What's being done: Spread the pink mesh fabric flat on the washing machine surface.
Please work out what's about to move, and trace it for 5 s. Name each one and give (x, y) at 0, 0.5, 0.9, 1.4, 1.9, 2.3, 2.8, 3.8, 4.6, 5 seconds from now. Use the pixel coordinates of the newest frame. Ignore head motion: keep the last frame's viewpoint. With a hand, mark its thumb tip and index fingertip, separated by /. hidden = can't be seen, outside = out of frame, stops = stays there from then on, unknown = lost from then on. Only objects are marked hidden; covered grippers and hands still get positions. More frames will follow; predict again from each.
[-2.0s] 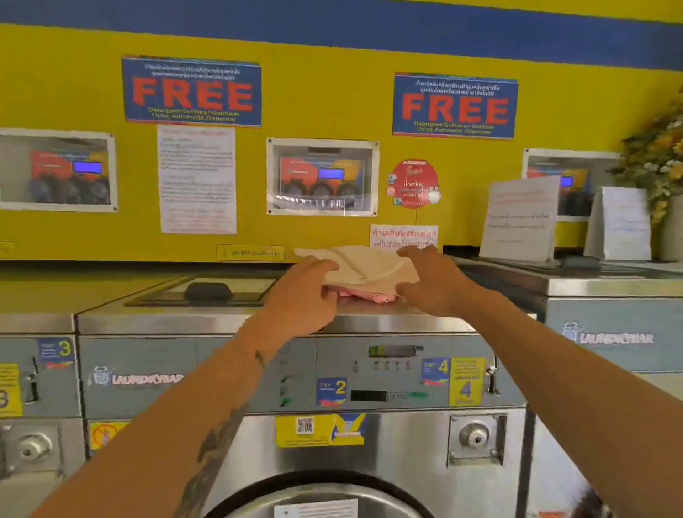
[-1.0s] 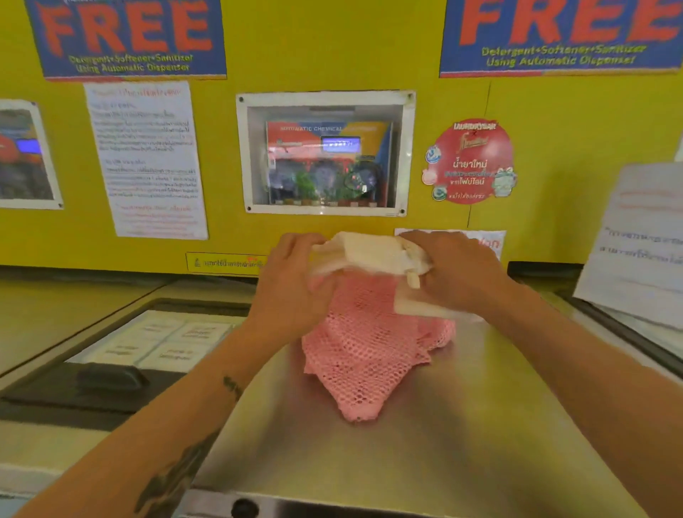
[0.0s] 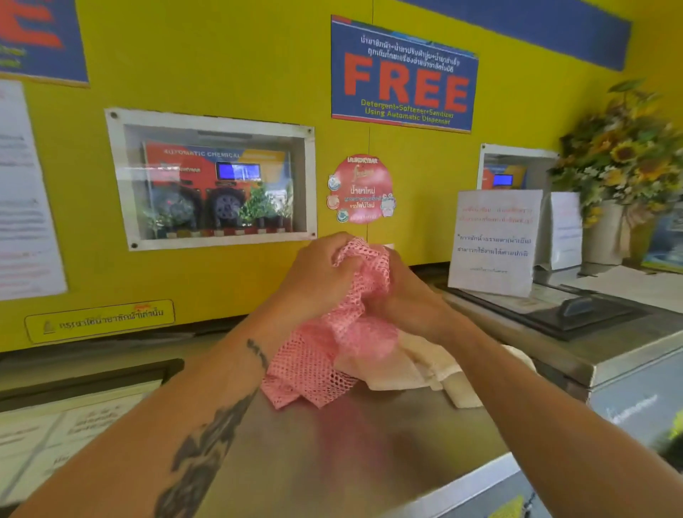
pink mesh laundry bag: (304, 374) (314, 371) (268, 366) (189, 373) (192, 358) (196, 356) (207, 376) (167, 413) (163, 408) (153, 445)
pink mesh laundry bag: (357, 299) (387, 321) (403, 314) (378, 323) stops
left hand: (361, 251)/(360, 233) (325, 374)/(318, 324) (232, 369)/(256, 343) (152, 310)/(164, 317) (154, 339)/(172, 298) (100, 342)/(106, 333) (155, 388)/(171, 367) (184, 397)/(188, 368) (182, 410)/(173, 370) (117, 381)/(132, 386)
right hand: (355, 307)/(361, 254) (416, 319)/(408, 283) (386, 342)/(382, 329) (236, 383)/(229, 355) (268, 350)/(269, 353) (295, 336)/(276, 320) (255, 341)/(241, 340) (227, 376)/(212, 382) (207, 389)/(194, 372) (273, 337)/(248, 316)

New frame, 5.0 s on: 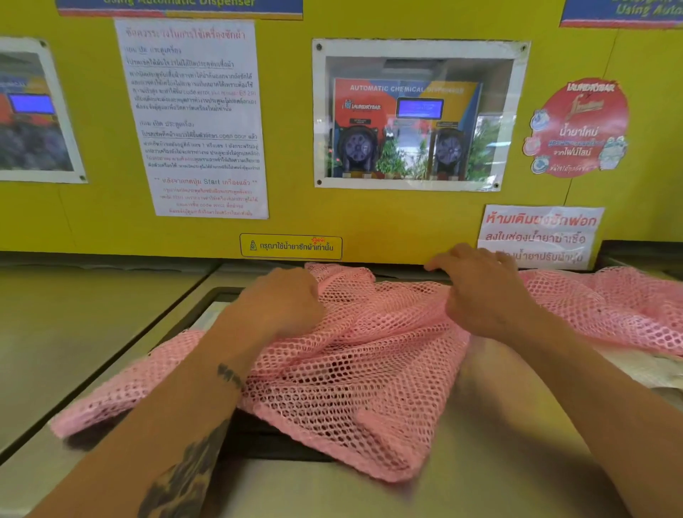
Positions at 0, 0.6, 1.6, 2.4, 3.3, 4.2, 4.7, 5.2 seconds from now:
pink mesh laundry bag: (341, 363) (357, 335) (263, 347) (347, 420) (256, 412) (255, 423) (264, 431) (325, 459)
left hand: (313, 299)/(320, 307) (256, 321)/(243, 327) (172, 386)/(220, 359) (195, 452)/(185, 389) (9, 372)/(16, 331) outside (105, 394)/(101, 379) (404, 408)/(365, 357)
right hand: (450, 291)/(423, 265) (450, 335)/(424, 279) (374, 397)/(374, 399) (467, 446)/(397, 360) (150, 419)/(156, 349) (160, 418)/(166, 354) (389, 419)/(353, 350) (549, 506)/(459, 393)

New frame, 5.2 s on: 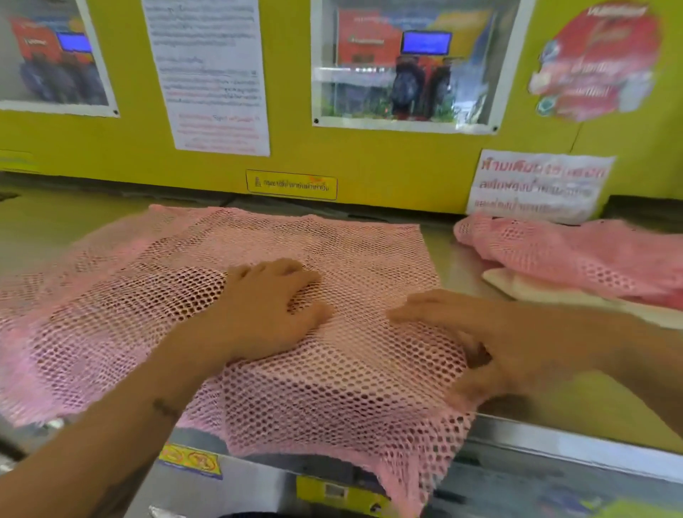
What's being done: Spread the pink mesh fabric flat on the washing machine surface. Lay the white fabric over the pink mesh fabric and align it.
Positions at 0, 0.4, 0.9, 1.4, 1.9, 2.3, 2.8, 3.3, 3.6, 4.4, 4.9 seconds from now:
pink mesh laundry bag: (256, 326) (266, 320) (250, 325) (344, 290) stops
pink mesh laundry bag: (582, 256) (582, 256) (582, 256) (582, 256) (603, 252) (621, 214) (484, 239) (490, 243) (441, 235) (445, 272) (460, 246)
left hand: (333, 306)/(324, 274) (343, 329)/(339, 289) (292, 275)/(274, 256) (365, 200)/(373, 181) (530, 240)/(548, 212) (523, 162)/(526, 157) (420, 174)/(400, 171) (402, 230)/(423, 226) (352, 148)/(365, 150) (404, 192)/(421, 181) (384, 179)/(385, 176)
right hand: (421, 381)/(379, 298) (398, 318)/(378, 249) (367, 310)/(359, 265) (453, 238)/(441, 187) (613, 288)/(591, 236) (644, 160)/(628, 174) (531, 217)/(513, 203) (585, 176)/(578, 161) (508, 221)/(503, 212) (541, 208)/(524, 208) (587, 194)/(560, 188)

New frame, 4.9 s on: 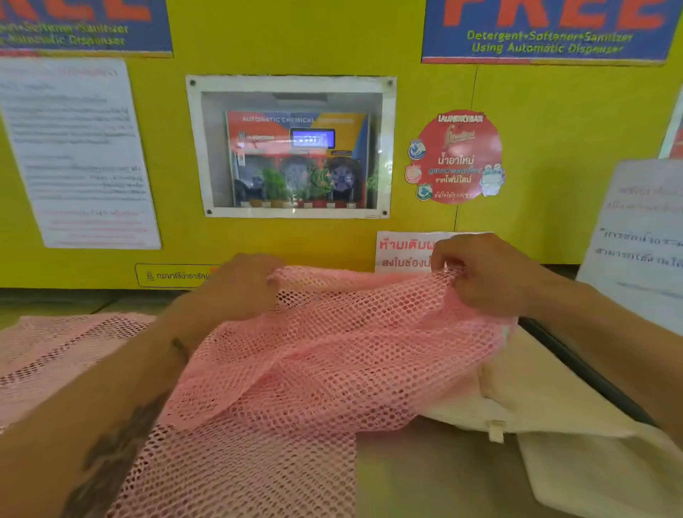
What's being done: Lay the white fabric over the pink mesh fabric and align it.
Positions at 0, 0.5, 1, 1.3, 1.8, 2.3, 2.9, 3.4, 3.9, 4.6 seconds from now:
pink mesh laundry bag: (347, 347) (297, 370) (244, 390) (154, 407) (61, 403) outside outside (96, 471) (112, 484) outside
left hand: (272, 273)/(277, 267) (123, 278)/(101, 279) (70, 363)/(51, 383) outside outside outside outside outside outside outside
right hand: (461, 279)/(435, 276) (350, 274)/(327, 283) (152, 401)/(118, 400) (53, 332)/(43, 329) (70, 260)/(64, 258) (11, 305)/(26, 290) (40, 282)/(51, 284) (204, 293)/(216, 281) (295, 491)/(272, 484) (116, 468)/(117, 467)

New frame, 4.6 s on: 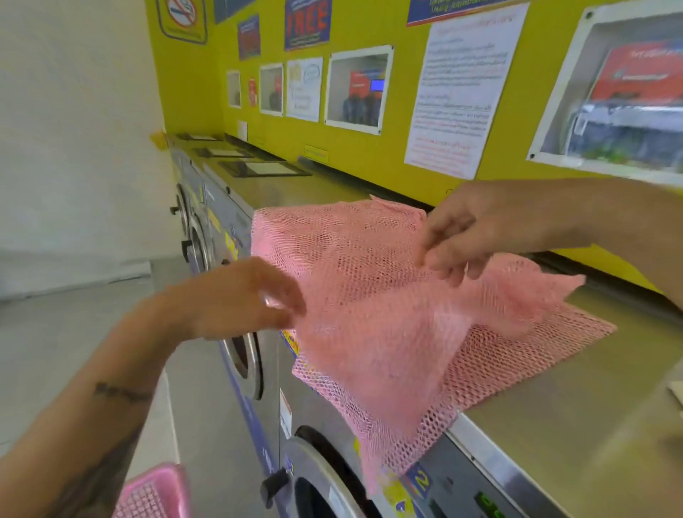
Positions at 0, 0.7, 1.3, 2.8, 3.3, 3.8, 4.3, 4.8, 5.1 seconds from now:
pink mesh laundry bag: (491, 363) (491, 363) (491, 363) (491, 363) (396, 415) (403, 402) (423, 384) (411, 375) (417, 407)
pink mesh laundry bag: (384, 299) (382, 275) (389, 275) (389, 291) (377, 283) (376, 280) (394, 289) (415, 290) (394, 286)
left hand: (285, 324)/(306, 324) (426, 317)/(426, 316) (511, 435)/(477, 391) (546, 397)/(542, 357) (499, 304)/(500, 317) (501, 302)/(497, 329) (549, 357)/(542, 349) (543, 408)/(529, 334) (524, 375)/(515, 348)
right hand: (427, 264)/(425, 267) (545, 304)/(534, 274) (606, 307)/(576, 283) (609, 352)/(600, 328) (601, 350)/(607, 339) (567, 340)/(592, 337) (605, 327)/(641, 334) (630, 312)/(609, 289) (601, 350)/(548, 324)

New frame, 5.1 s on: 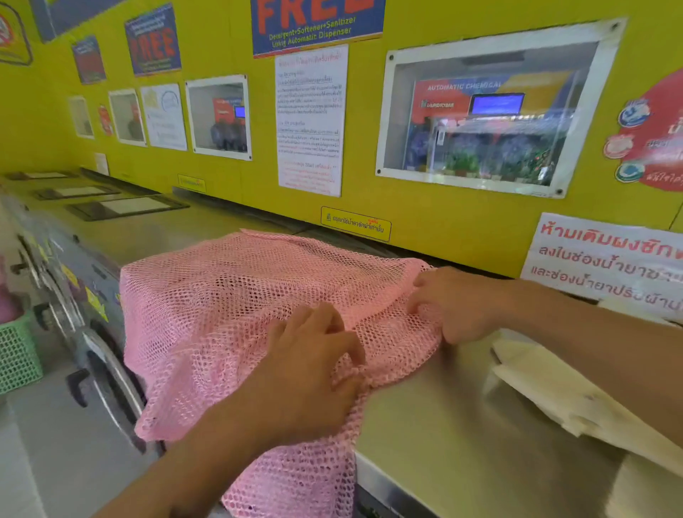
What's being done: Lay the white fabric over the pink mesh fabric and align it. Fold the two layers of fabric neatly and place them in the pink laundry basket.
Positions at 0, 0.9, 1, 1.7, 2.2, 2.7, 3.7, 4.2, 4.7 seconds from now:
white fabric laundry bag: (603, 406) hidden hidden hidden hidden hidden outside (530, 359) (268, 208)
pink mesh laundry bag: (288, 438) (206, 300) (187, 291) (180, 289) (195, 288) (177, 264) stops
pink mesh laundry bag: (267, 315) (165, 246) (160, 240) hidden hidden hidden hidden hidden hidden
left hand: (374, 376)/(369, 352) (155, 303)/(186, 272) (133, 292)/(164, 268) (188, 263)/(206, 252) (228, 257)/(242, 248) (265, 228)/(278, 226) (514, 355)/(551, 340) (402, 312)/(435, 293) (190, 189)/(214, 181)
right hand: (443, 331)/(408, 317) (304, 178)/(306, 176) (281, 170)/(284, 169) (223, 239)/(239, 234) (252, 259)/(278, 246) (314, 245)/(309, 229) (606, 420)/(585, 357) (534, 289)/(515, 288) (389, 165)/(386, 157)

